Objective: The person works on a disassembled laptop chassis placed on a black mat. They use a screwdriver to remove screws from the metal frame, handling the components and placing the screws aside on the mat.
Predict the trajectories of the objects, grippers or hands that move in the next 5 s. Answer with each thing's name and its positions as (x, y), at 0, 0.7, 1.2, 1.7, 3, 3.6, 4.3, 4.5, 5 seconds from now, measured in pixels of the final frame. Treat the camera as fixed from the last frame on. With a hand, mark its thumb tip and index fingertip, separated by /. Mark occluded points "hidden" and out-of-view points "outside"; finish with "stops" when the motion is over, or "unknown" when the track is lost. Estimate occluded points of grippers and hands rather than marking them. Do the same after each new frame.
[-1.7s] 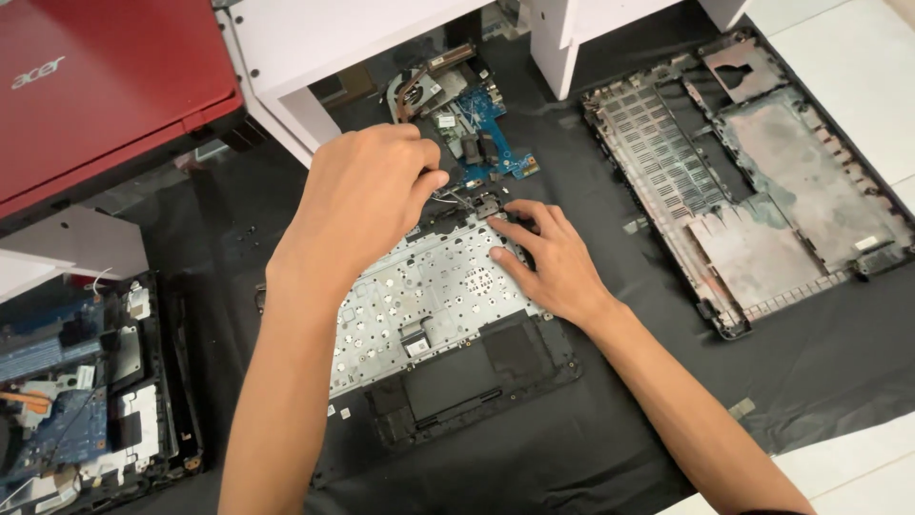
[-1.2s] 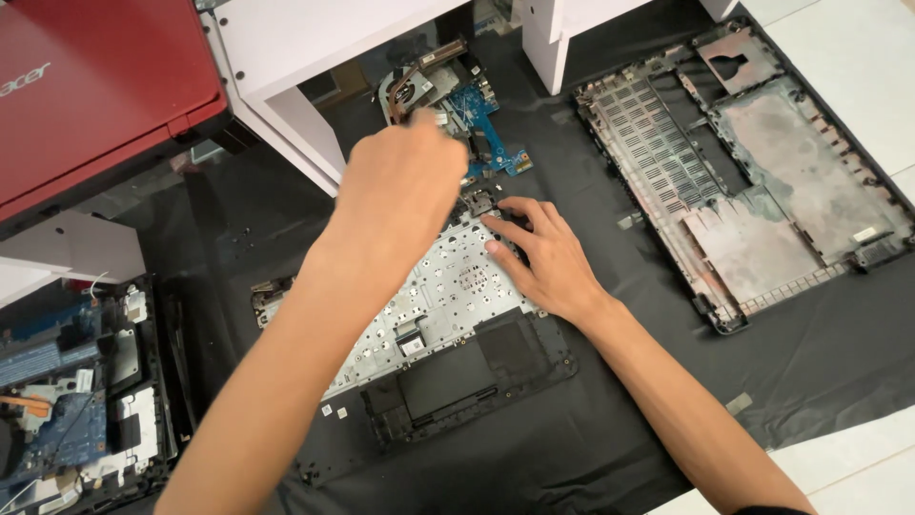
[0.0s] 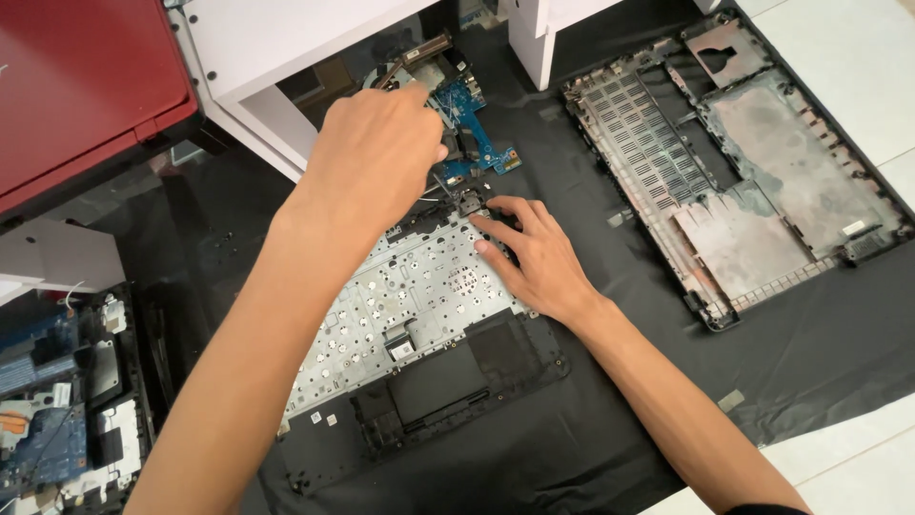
black screwdriver with blue cap: (436, 177) hidden hidden (300, 205) hidden (101, 291) (118, 273) stops
left hand: (436, 151)/(413, 146) (435, 174)/(443, 160) (443, 169)/(444, 150) (455, 173)/(460, 158) (352, 207)/(340, 206) (97, 291)/(83, 294) (103, 273)/(98, 278) (105, 273)/(101, 275) (99, 276)/(93, 280)
right hand: (479, 246)/(473, 220) (479, 246)/(473, 220) (479, 246)/(473, 220) (479, 247)/(474, 220) (480, 250)/(474, 223) (470, 254)/(456, 218) (457, 294)/(444, 269) (454, 301)/(439, 279) (453, 305)/(437, 281)

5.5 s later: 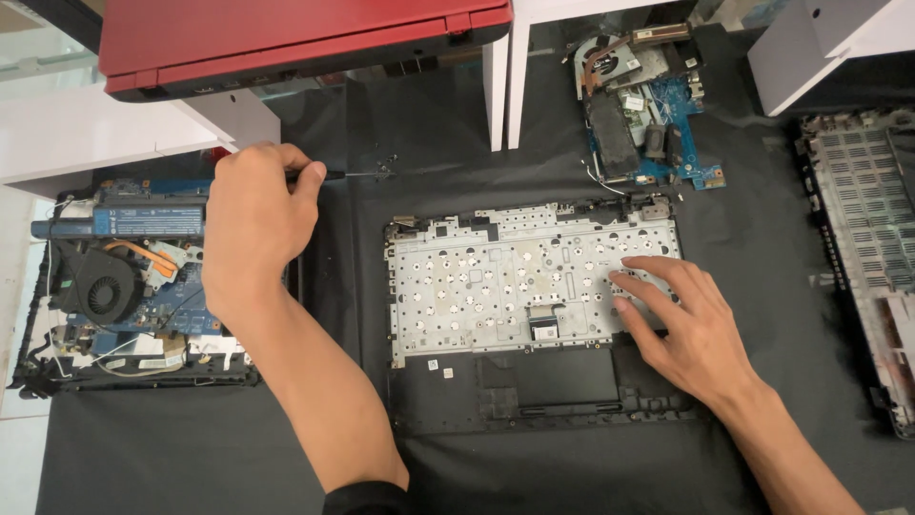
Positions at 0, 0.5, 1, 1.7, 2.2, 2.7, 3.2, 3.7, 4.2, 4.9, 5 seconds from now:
black screwdriver with blue cap: (330, 175) (328, 178) (318, 183) (497, 243) (536, 251) (547, 247) (570, 243) (575, 236) (583, 233) stops
left hand: (317, 169)/(305, 170) (315, 171)/(304, 175) (305, 177)/(295, 179) (476, 230)/(474, 224) (521, 239)/(515, 234) (529, 234)/(526, 228) (547, 230)/(539, 223) (550, 223)/(541, 218) (558, 223)/(550, 216) stops
right hand: (620, 305)/(615, 277) (620, 305)/(615, 278) (619, 305)/(613, 277) (608, 322)/(612, 285) (615, 319)/(616, 303) (625, 312)/(623, 306) (665, 292)/(654, 286) (676, 290)/(661, 279) (683, 281)/(663, 274) (686, 278)/(669, 272) (685, 276)/(670, 269)

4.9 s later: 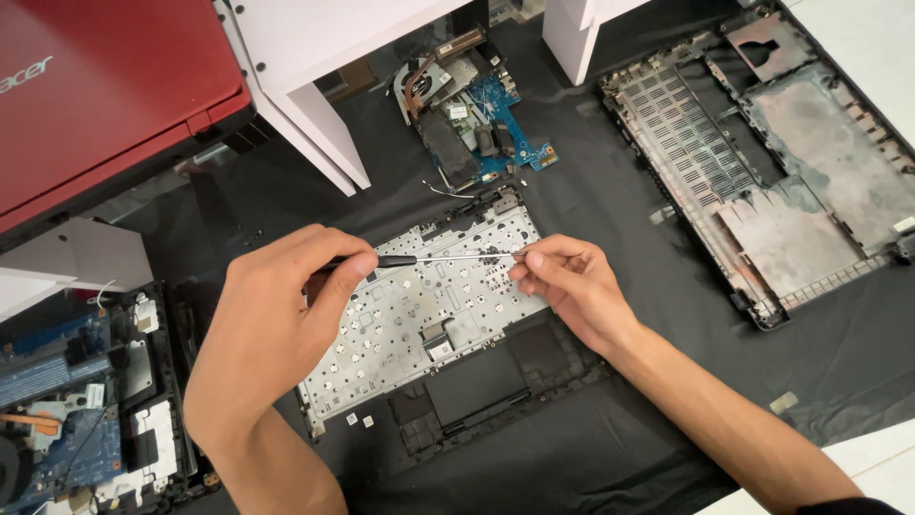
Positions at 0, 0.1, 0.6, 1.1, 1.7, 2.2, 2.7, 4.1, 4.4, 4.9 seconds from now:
black screwdriver with blue cap: (397, 260) (399, 262) (428, 241) (470, 185) (493, 180) (500, 195) (501, 197) (503, 179) hidden hidden
left hand: (367, 262)/(364, 255) (370, 264)/(365, 258) (409, 244)/(396, 239) (460, 166)/(441, 171) (480, 164)/(466, 166) (489, 182)/(464, 187) (490, 189)/(468, 189) (495, 165)/(472, 137) (475, 158)/(484, 140) (486, 160)/(490, 143)
right hand: (537, 258)/(523, 257) (536, 257)/(523, 255) (533, 240)/(526, 215) (524, 244)/(528, 215) (525, 242)/(531, 207) (532, 233)/(534, 222) (529, 237)/(534, 228) (522, 244)/(528, 217) stops

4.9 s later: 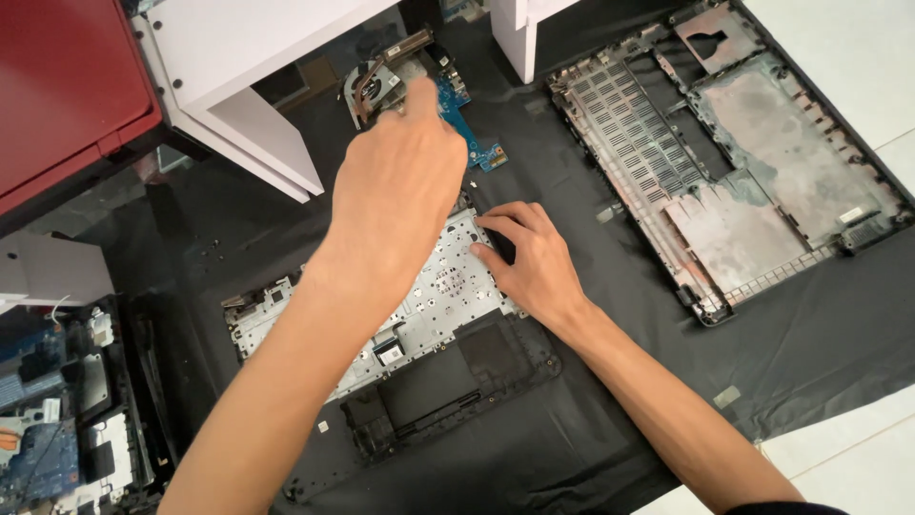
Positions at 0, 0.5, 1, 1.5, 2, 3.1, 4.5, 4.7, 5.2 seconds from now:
black screwdriver with blue cap: hidden hidden hidden hidden (243, 294) (41, 326) (198, 311) (265, 304) (313, 299)
left hand: (423, 169)/(424, 152) (414, 175)/(419, 157) (428, 173)/(428, 158) (389, 182)/(392, 168) (216, 298)/(211, 289) (13, 326)/(13, 325) (164, 303)/(167, 296) (244, 295)/(248, 289) (296, 293)/(298, 284)
right hand: (475, 249)/(480, 222) (475, 250)/(478, 223) (474, 251)/(478, 224) (472, 251)/(478, 218) (439, 297)/(432, 281) (226, 257)/(210, 248) (374, 314)/(364, 292) (419, 313)/(414, 303) (442, 313)/(437, 303)

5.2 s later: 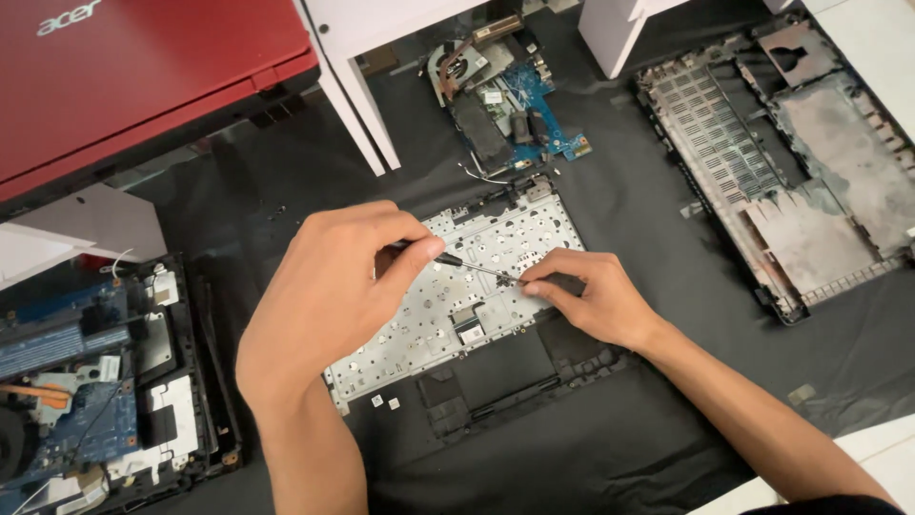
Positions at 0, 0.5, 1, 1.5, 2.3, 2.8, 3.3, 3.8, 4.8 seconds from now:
black screwdriver with blue cap: (448, 259) (475, 229) (541, 160) hidden hidden hidden hidden hidden (162, 216)
left hand: (435, 251)/(430, 243) (462, 228)/(453, 223) (541, 140)/(525, 133) (555, 131)/(544, 126) (542, 138)/(551, 127) (556, 137)/(558, 129) (547, 135)/(546, 127) (491, 164)/(486, 155) (164, 203)/(163, 209)
right hand: (529, 290)/(523, 280) (549, 263)/(549, 234) (554, 241)/(551, 206) (552, 240)/(549, 206) (555, 241)/(551, 208) (556, 242)/(552, 209) (557, 242)/(553, 208) (557, 246)/(549, 213) (557, 254)/(546, 225)

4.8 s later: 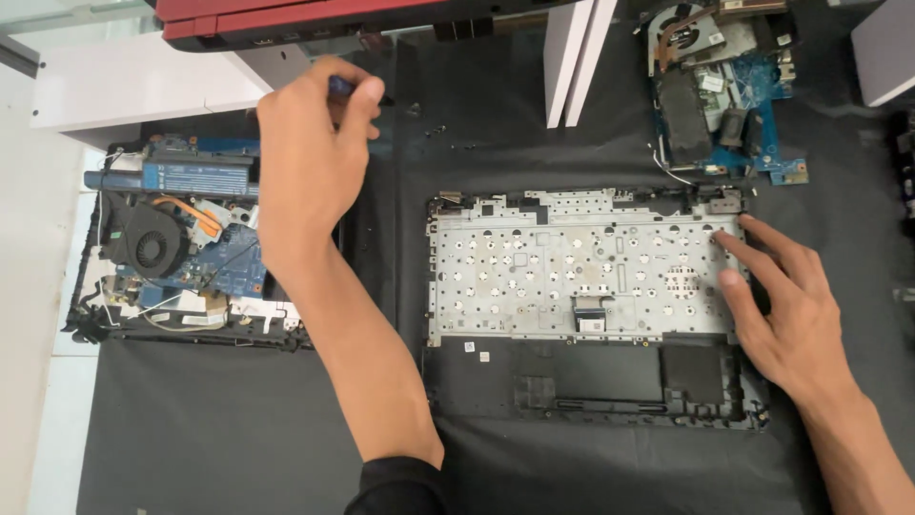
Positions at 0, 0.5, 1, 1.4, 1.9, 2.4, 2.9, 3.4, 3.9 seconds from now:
black screwdriver with blue cap: (365, 94) (378, 86) (662, 234) (678, 236) (692, 239) (706, 174) (788, 144) (805, 144) hidden
left hand: (374, 82)/(366, 88) (396, 80)/(387, 84) (627, 229)/(646, 210) (642, 231)/(661, 213) (664, 243)/(676, 220) (737, 178)/(729, 173) (825, 135)/(790, 128) (834, 135)/(804, 126) (828, 152)/(808, 115)
right hand: (723, 273)/(722, 238) (723, 275)/(728, 239) (729, 292)/(751, 270) (732, 295)/(749, 279) (739, 289)/(750, 279) (738, 271)/(787, 234) (733, 268)/(763, 234) stops

